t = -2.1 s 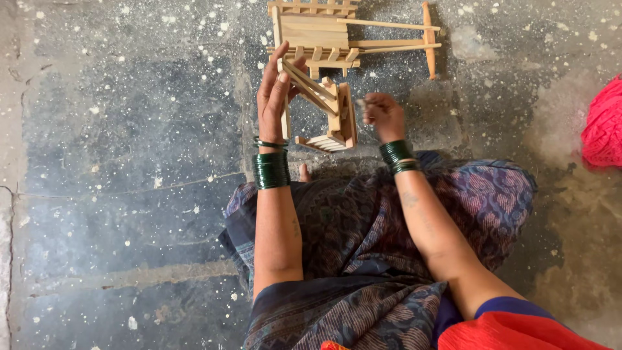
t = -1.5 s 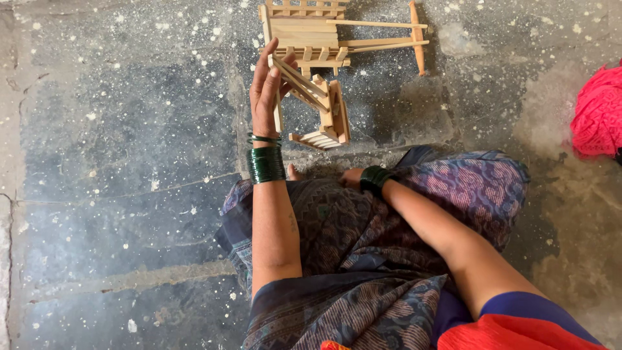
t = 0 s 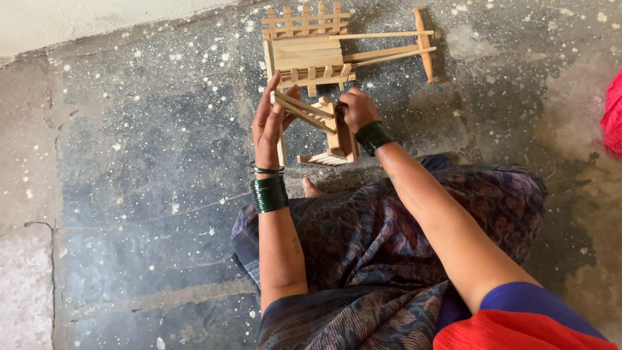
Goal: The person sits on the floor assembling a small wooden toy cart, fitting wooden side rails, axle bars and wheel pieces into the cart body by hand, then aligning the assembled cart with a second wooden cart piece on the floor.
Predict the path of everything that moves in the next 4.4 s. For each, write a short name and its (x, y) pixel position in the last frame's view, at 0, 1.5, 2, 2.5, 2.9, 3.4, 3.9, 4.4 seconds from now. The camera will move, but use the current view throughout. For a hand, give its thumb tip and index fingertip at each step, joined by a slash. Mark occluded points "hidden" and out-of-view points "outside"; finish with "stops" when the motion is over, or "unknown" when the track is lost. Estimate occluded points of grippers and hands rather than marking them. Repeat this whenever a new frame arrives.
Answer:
small wooden toy cart with pale crossbar: (321, 122) (302, 113) (296, 109) (303, 109) stops
left hand: (278, 107)/(275, 79) (300, 114)/(269, 74) (292, 106)/(270, 73) (299, 105)/(273, 74) stops
right hand: (340, 100)/(338, 101) (318, 117)/(316, 115) (306, 115)/(306, 112) (314, 117)/(315, 116) (319, 123)/(320, 121) (314, 121)/(314, 122) (304, 100)/(303, 98) (314, 104)/(314, 103)

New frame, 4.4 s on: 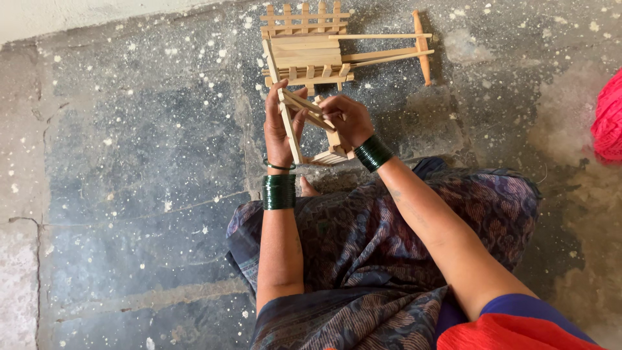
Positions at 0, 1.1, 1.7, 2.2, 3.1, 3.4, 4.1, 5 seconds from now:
small piece of sandpaper: hidden hidden hidden hidden (340, 116) (344, 118) (346, 126) (350, 132)
left hand: (307, 110)/(284, 81) (301, 109)/(278, 82) (299, 106)/(276, 80) (298, 111)/(279, 85) (308, 123)/(293, 92) (308, 127)/(293, 95) (304, 125)/(286, 95) (300, 121)/(282, 92)
right hand: (323, 111)/(322, 110) (336, 117)/(334, 121) (335, 126)/(333, 124) (342, 124)/(341, 122) (345, 123)/(338, 118) (345, 115)/(340, 121) (334, 135)/(338, 125) (350, 127)/(348, 128)

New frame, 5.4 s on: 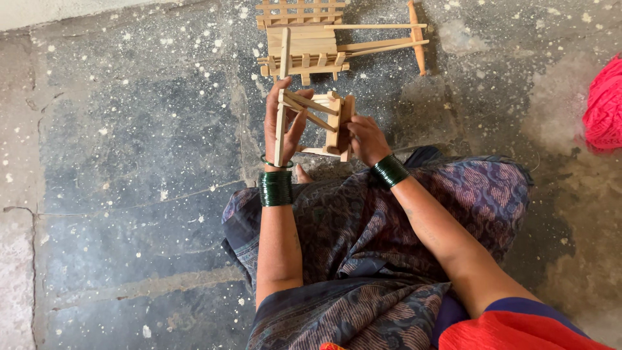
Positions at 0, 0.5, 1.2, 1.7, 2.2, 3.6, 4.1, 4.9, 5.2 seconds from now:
small piece of sandpaper: hidden hidden (360, 110) (358, 117) (357, 115) hidden (336, 115) hidden hidden
left hand: (307, 111)/(289, 81) (307, 113)/(289, 82) (298, 112)/(277, 82) (297, 112)/(276, 81) (298, 113)/(277, 82) (305, 120)/(290, 87) (307, 121)/(293, 86) (301, 108)/(283, 77) (318, 105)/(298, 71)
right hand: (354, 137)/(349, 128) (354, 121)/(349, 114) (364, 113)/(361, 103) (368, 114)/(364, 113) (356, 118)/(355, 109) (330, 110)/(331, 114) (341, 113)/(338, 114) (331, 132)/(330, 128) (334, 122)/(333, 121)

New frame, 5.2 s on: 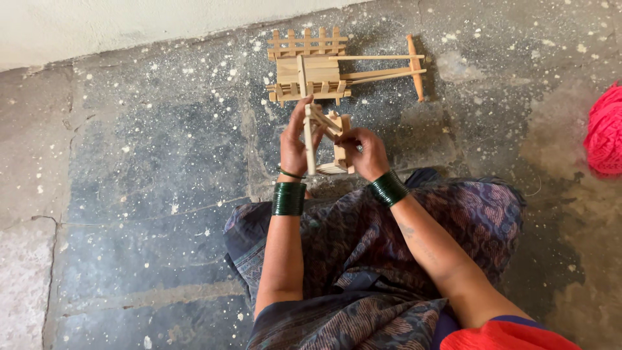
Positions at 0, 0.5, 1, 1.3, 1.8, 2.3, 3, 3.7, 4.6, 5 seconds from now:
small wooden toy cart with pale crossbar: (327, 133) (342, 132) (335, 122) (332, 123) (326, 123) (341, 123) (341, 114) (338, 112) stops
small piece of sandpaper: hidden hidden (398, 106) (391, 102) (379, 97) (367, 91) (378, 72) (370, 62) (345, 70) (353, 60)
left hand: (327, 127)/(309, 97) (346, 116)/(338, 87) (341, 99)/(331, 78) (329, 100)/(322, 81) (311, 101)/(307, 80) (331, 96)/(335, 71) (299, 100)/(290, 83) (304, 86)/(308, 82) stops
right hand: (342, 143)/(341, 142) (365, 134)/(365, 130) (407, 107)/(404, 107) (375, 100)/(369, 102) (355, 101)/(344, 102) (366, 84)/(358, 87) (387, 64)/(380, 66) (377, 56)/(371, 59) (352, 65)/(350, 67) (357, 59)/(356, 62)

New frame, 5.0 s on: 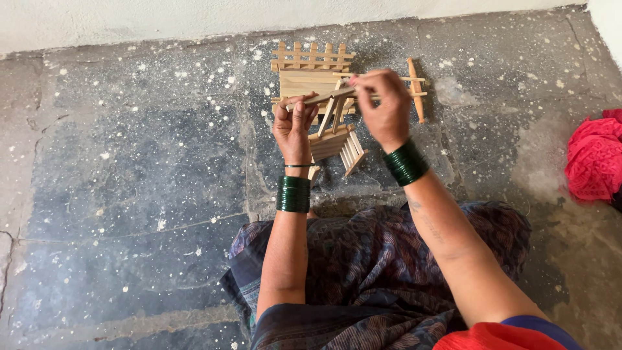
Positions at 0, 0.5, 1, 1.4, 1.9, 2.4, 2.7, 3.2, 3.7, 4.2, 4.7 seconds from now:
small piece of sandpaper: (354, 84) (346, 89) (351, 91) (347, 93) (351, 92) (346, 95) (343, 98) (344, 99) (346, 152) (345, 148) (369, 138)
left hand: (299, 104)/(302, 100) (299, 108)/(302, 103) (300, 108)/(301, 102) (300, 109)/(302, 104) (299, 110)/(301, 104) (299, 110)/(300, 104) (299, 110)/(301, 105) (296, 112)/(297, 106) (293, 116)/(295, 107) (324, 147)/(305, 127) (312, 153)/(302, 123)
right hand: (358, 82)/(357, 86) (356, 87)/(354, 89) (356, 93)/(354, 93) (348, 100)/(349, 101) (348, 101)/(350, 100) (346, 104)/(347, 104) (344, 107)/(348, 107) (350, 101)/(350, 103) (351, 151)/(349, 153) (350, 150)/(346, 147) (372, 139)/(370, 133)

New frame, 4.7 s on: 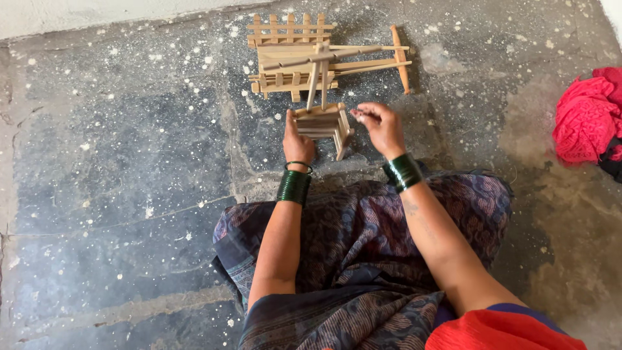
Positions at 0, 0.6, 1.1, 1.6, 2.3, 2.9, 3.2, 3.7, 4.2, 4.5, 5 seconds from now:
small piece of sandpaper: (357, 115) (342, 102) (349, 127) (342, 129) (339, 121) hidden hidden hidden hidden hidden (346, 128)
right hand: (360, 116)/(358, 110) (341, 93)/(336, 91) (352, 128)/(349, 124) (341, 127)/(340, 127) (345, 128)/(338, 122) (342, 126)/(343, 128) (340, 121)/(344, 122) (340, 128)/(348, 128) (341, 115)/(338, 117) (357, 119)/(351, 122) (350, 123)/(347, 124)

